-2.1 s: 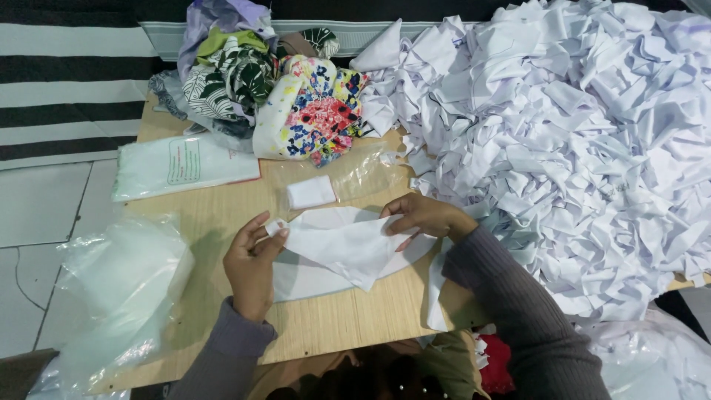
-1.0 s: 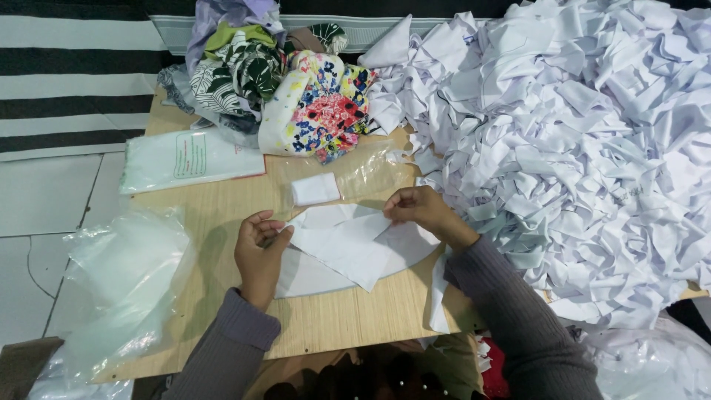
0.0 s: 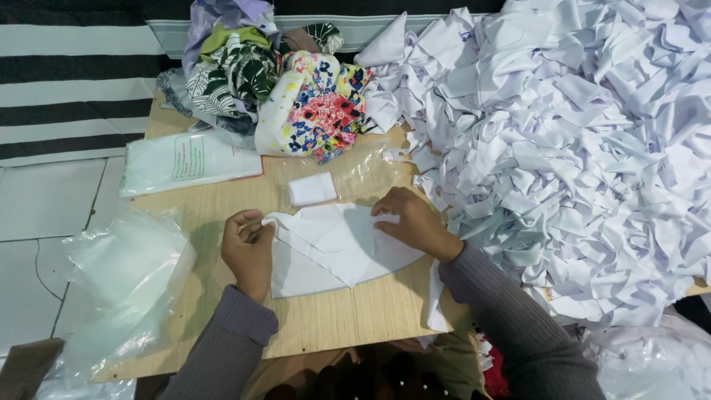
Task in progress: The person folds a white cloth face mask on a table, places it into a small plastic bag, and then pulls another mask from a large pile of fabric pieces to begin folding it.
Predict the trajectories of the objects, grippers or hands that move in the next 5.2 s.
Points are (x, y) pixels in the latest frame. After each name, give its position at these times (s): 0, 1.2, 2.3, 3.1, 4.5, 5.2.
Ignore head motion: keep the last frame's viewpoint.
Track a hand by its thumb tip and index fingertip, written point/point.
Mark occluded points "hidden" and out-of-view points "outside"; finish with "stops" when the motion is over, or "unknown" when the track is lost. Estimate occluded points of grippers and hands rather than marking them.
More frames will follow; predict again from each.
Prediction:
white cloth mask with dark trim: (342, 247) (361, 242) (352, 245) (332, 246) (324, 245) (342, 244)
left hand: (271, 227)/(256, 217) (359, 252)/(364, 232) (320, 239)/(310, 237) (285, 221)/(278, 224) (284, 216)/(279, 217) (325, 211)/(321, 200)
right hand: (378, 224)/(374, 212) (409, 213)/(416, 208) (414, 226)/(419, 220) (357, 228)/(353, 204) (331, 265)/(325, 253) (336, 261)/(333, 213)

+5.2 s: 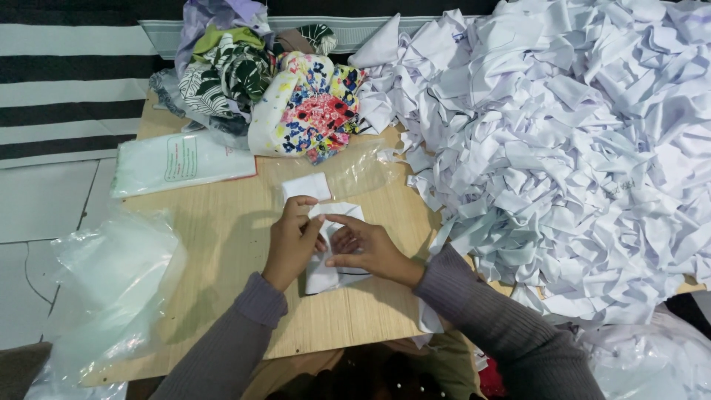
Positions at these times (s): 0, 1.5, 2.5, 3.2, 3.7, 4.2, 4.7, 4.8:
white cloth mask with dark trim: (336, 248) (356, 243) (363, 228) (354, 237) (352, 243) (349, 231) (348, 225) (350, 225)
left hand: (317, 214)/(314, 203) (343, 240)/(323, 236) (350, 232)/(356, 217) (346, 244)/(334, 197) (333, 254)/(345, 238) (347, 258)/(340, 252) (345, 267)/(339, 241) (337, 245)/(335, 236)
right hand: (329, 265)/(326, 217) (386, 230)/(384, 198) (360, 220)/(351, 200) (362, 244)/(365, 199) (367, 244)/(360, 223) (359, 298)/(355, 250) (364, 235)/(358, 232) (366, 233)/(361, 230)

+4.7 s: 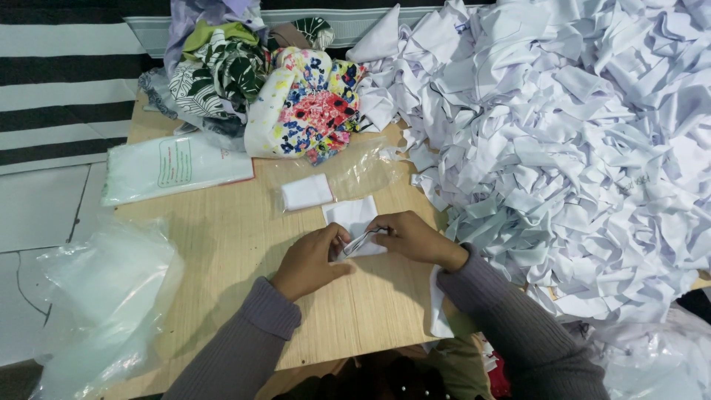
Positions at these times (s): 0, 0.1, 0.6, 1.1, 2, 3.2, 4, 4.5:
white cloth mask with dark trim: (354, 227) (356, 226) (355, 224) (354, 220) (354, 210) (355, 225) (355, 234) (359, 235)
folded white mask with red trim: (306, 192) (306, 192) (306, 192) (306, 192) (306, 192) (306, 192) (306, 192) (286, 188)
left hand: (353, 270)/(345, 243) (343, 248)/(341, 238) (351, 253)/(348, 242) (344, 249)/(340, 236) (333, 209)/(325, 217) (348, 230)/(344, 198) (352, 213)/(356, 198) (330, 212)/(336, 210)
right hand: (372, 237)/(365, 233) (373, 235)/(367, 231) (370, 234)/(366, 237) (371, 235)/(365, 224) (365, 209)/(375, 199) (363, 238)/(360, 203) (370, 231)/(350, 217) (378, 233)/(361, 221)

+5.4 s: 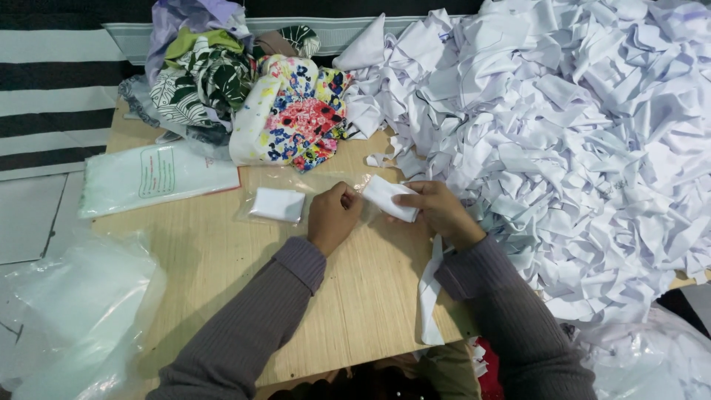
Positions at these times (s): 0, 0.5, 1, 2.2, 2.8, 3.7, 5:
white cloth mask with dark trim: (391, 198) (382, 206) (369, 196) (349, 190) (347, 185) (331, 205) (326, 224)
small clear plastic bag: (306, 200) (327, 205) (332, 202) (338, 201) (340, 198) (336, 222) (326, 237)
folded white mask with red trim: (278, 204) (296, 209) (296, 209) (307, 205) (306, 203) (307, 243) (293, 264)
left hand: (356, 198)/(353, 201) (382, 211)/(377, 211) (383, 225)/(381, 225) (393, 231)/(396, 224) (369, 252)/(346, 218) (332, 225)/(317, 201) (349, 234)/(350, 212)
right hand: (394, 201)/(389, 194) (379, 206)/(377, 202) (383, 210)/(367, 189) (370, 201)/(372, 185) (401, 176)/(371, 183) (363, 209)/(357, 199) (349, 234)/(343, 225)

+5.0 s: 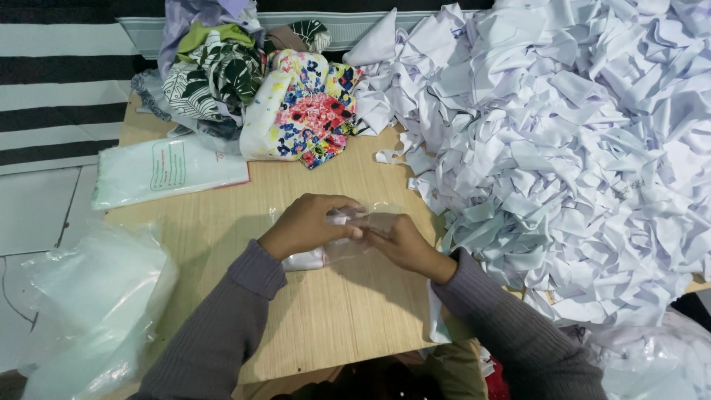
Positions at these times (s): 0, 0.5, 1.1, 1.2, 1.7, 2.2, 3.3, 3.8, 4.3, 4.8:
white cloth mask with dark trim: (337, 220) (347, 193) (349, 200) (344, 199) (341, 199) (343, 200) (357, 192) (364, 206) (367, 204) (362, 212)
small clear plastic bag: (337, 233) (345, 187) (349, 188) (339, 185) (336, 184) (342, 186) (367, 183) (380, 194) (377, 189) (378, 202)
folded white mask with red trim: (303, 259) (353, 215) (364, 222) (367, 219) (371, 219) (371, 217) (373, 215) (378, 220) stops
left hand: (360, 230)/(361, 208) (341, 182)/(329, 182) (364, 211)/(350, 194) (356, 205)/(346, 193) (370, 208)/(354, 190) (372, 215)/(353, 192) (361, 201)/(355, 197) (370, 215)/(354, 180) (374, 221)/(361, 210) (366, 222)/(362, 193)
right hand: (359, 230)/(353, 222) (385, 201)/(404, 162) (361, 222)/(359, 206) (358, 232)/(361, 208) (355, 231)/(361, 216) (359, 222)/(362, 206) (373, 201)/(373, 196) (388, 196)/(388, 191) (386, 190)/(384, 184) (390, 197)/(385, 199)

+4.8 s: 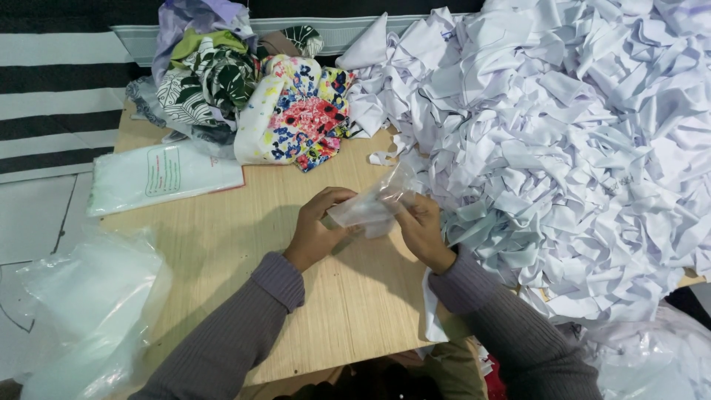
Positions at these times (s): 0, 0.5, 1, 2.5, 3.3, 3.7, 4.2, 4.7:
white cloth mask with dark trim: (358, 213) (350, 218) (320, 215) (324, 165) stops
small clear plastic bag: (373, 203) (358, 209) (315, 184) (333, 148) stops
folded white mask with red trim: (378, 223) (373, 223) (352, 215) (348, 166) stops
white fabric piece: hidden hidden hidden hidden (569, 94) (585, 98) (590, 111) (551, 116)
left hand: (362, 224)/(357, 194) (344, 204)/(342, 193) (282, 162)/(288, 168) (442, 181)/(454, 176) (567, 105)/(562, 86) (577, 108)/(579, 95) (580, 96)/(579, 97) (515, 86)/(525, 104)
right hand: (385, 198)/(380, 200) (362, 221)/(369, 208) (350, 232)/(348, 222) (454, 180)/(452, 167) (575, 103)/(587, 82) (600, 97)/(604, 94) (617, 102)/(612, 103) (596, 107)/(591, 105)

